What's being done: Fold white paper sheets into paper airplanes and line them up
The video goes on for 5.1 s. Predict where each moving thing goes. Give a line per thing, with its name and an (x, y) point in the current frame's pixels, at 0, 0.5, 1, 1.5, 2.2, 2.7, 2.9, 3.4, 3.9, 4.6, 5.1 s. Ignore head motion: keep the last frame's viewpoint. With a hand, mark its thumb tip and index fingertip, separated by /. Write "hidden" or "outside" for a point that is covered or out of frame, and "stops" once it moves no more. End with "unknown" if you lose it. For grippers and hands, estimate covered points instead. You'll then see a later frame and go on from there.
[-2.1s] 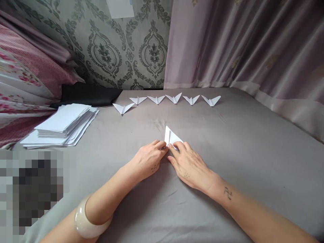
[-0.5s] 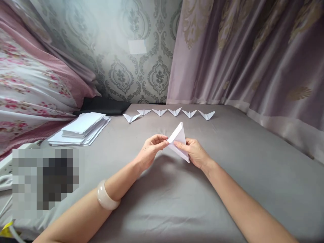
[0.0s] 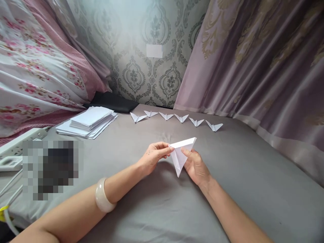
white paper being folded into an airplane: (181, 153) (183, 159) (180, 160) (176, 163) (178, 163) (177, 164) (178, 165) (177, 163) (178, 165) (177, 153) (177, 152)
left hand: (175, 149)/(172, 151) (176, 152)/(175, 154) (173, 152)/(172, 154) (169, 153)/(167, 155) (169, 153)/(169, 155) (168, 151)/(168, 155) (172, 150)/(168, 155) (172, 146)/(169, 151) (174, 148)/(171, 155) (169, 143)/(168, 148) (169, 144)/(168, 147)
right hand: (182, 148)/(176, 146) (177, 150)/(177, 151) (177, 154)/(173, 153) (178, 160)/(168, 153) (175, 155)/(170, 153) (179, 161)/(169, 152) (179, 161)/(169, 152) (179, 151)/(173, 151) (175, 154)/(171, 163) (178, 149)/(172, 156) (176, 152)/(172, 157)

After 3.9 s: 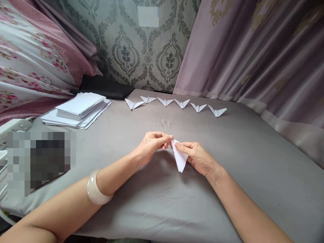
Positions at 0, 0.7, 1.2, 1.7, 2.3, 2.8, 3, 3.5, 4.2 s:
white paper being folded into an airplane: (180, 155) (179, 142) (178, 140) (179, 141) (177, 138) (176, 139) (176, 139) (177, 139) (187, 144)
left hand: (174, 137)/(171, 144) (170, 132)/(168, 136) (169, 132)/(168, 136) (172, 138)/(171, 140) (170, 136)/(169, 137) (168, 136)/(168, 137) (168, 136)/(167, 138) (170, 134)/(170, 136) (182, 146)/(181, 146)
right hand: (176, 143)/(172, 152) (179, 138)/(172, 145) (177, 141)/(173, 146) (182, 137)/(178, 144) (182, 140)/(184, 146) (180, 141)/(182, 146) (180, 141)/(183, 147) (181, 144)/(179, 138) (180, 147)/(177, 142)

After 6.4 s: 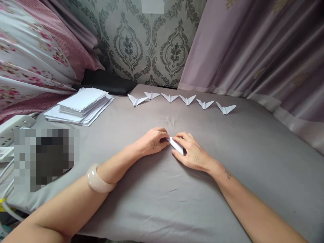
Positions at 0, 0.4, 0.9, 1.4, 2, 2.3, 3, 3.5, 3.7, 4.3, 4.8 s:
white paper being folded into an airplane: (176, 145) (178, 144) (176, 144) (175, 143) (175, 141) (176, 140) (177, 141) (177, 141) (177, 141) (175, 135) (174, 135)
left hand: (168, 142)/(171, 142) (170, 140)/(169, 143) (166, 140)/(168, 142) (165, 137)/(167, 140) (166, 137)/(166, 140) (166, 137)/(166, 138) (165, 136)/(170, 140) (165, 139)/(169, 143) (164, 139)/(170, 142) (163, 141)/(167, 145) (167, 135)/(167, 138)
right hand: (174, 151)/(170, 140) (177, 148)/(171, 140) (173, 143)/(170, 140) (171, 137)/(170, 141) (171, 137)/(175, 144) (174, 133)/(183, 143) (179, 134)/(189, 140) (178, 134)/(180, 137) (181, 132)/(184, 138) (172, 146)/(170, 139) (171, 146)/(170, 138)

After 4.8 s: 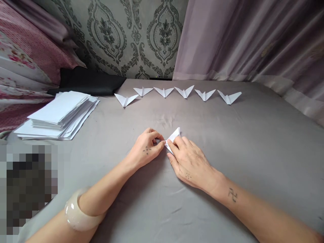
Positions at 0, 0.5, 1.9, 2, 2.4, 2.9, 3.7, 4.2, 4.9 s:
white paper being folded into an airplane: (173, 139) (177, 146) (178, 146) (178, 148) (178, 151) (178, 151) (177, 153) stops
left hand: (164, 141)/(165, 143) (168, 144)/(167, 140) (172, 145)/(167, 145) (170, 145)/(167, 146) (169, 148)/(172, 149) (167, 148)/(176, 150) (168, 149)/(175, 150) (167, 150)/(177, 150) (163, 152)/(179, 154)
right hand: (169, 154)/(168, 144) (187, 139)/(180, 138) (178, 140)/(182, 146) (179, 142)/(190, 149) (178, 145)/(193, 146) (178, 147)/(191, 147) (183, 150)/(193, 148) (184, 152)/(193, 148) (187, 156)/(176, 150)

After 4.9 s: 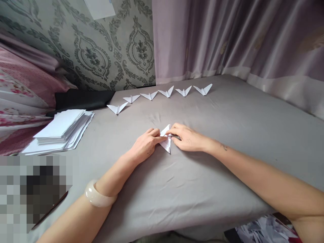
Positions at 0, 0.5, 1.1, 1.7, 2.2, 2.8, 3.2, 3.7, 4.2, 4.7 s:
white paper being folded into an airplane: (166, 140) (165, 139) (165, 139) (177, 133) (185, 132) (181, 135) (179, 137) (173, 137) stops
left hand: (154, 140)/(168, 140) (156, 141)/(163, 142) (159, 138)/(157, 137) (172, 140)/(167, 140) (173, 138)/(172, 135) (172, 136)/(171, 134) (171, 138)/(168, 139) (161, 137)/(163, 141) (164, 137)/(163, 136) (166, 137)/(163, 137)
right hand: (173, 138)/(164, 136) (171, 143)/(165, 140) (176, 141)/(171, 144) (169, 141)/(170, 141) (178, 128)/(175, 132) (175, 131)/(172, 136) (171, 136)/(173, 142) (175, 134)/(170, 138) (184, 130)/(179, 127) (171, 134)/(171, 125)

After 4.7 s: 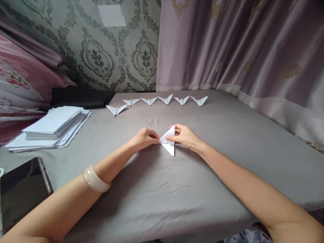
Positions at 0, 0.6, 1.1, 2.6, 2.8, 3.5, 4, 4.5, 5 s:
white paper being folded into an airplane: (169, 141) (168, 143) (168, 144) (169, 148) (169, 148) (169, 147) (169, 143) (173, 141) (171, 133)
left hand: (163, 142)/(160, 142) (159, 140)/(160, 143) (156, 140)/(159, 142) (161, 139)/(159, 142) (162, 139)/(158, 143) (162, 141)/(161, 144) (162, 138)/(160, 141) (168, 139)/(166, 141) (165, 133)/(165, 133)
right hand: (168, 139)/(169, 131) (165, 142)/(164, 136) (165, 142)/(159, 143) (174, 144)/(160, 145) (174, 144)/(163, 146) (182, 145)/(177, 153) (168, 139)/(171, 131) (171, 136)/(170, 134) (174, 130)/(176, 133)

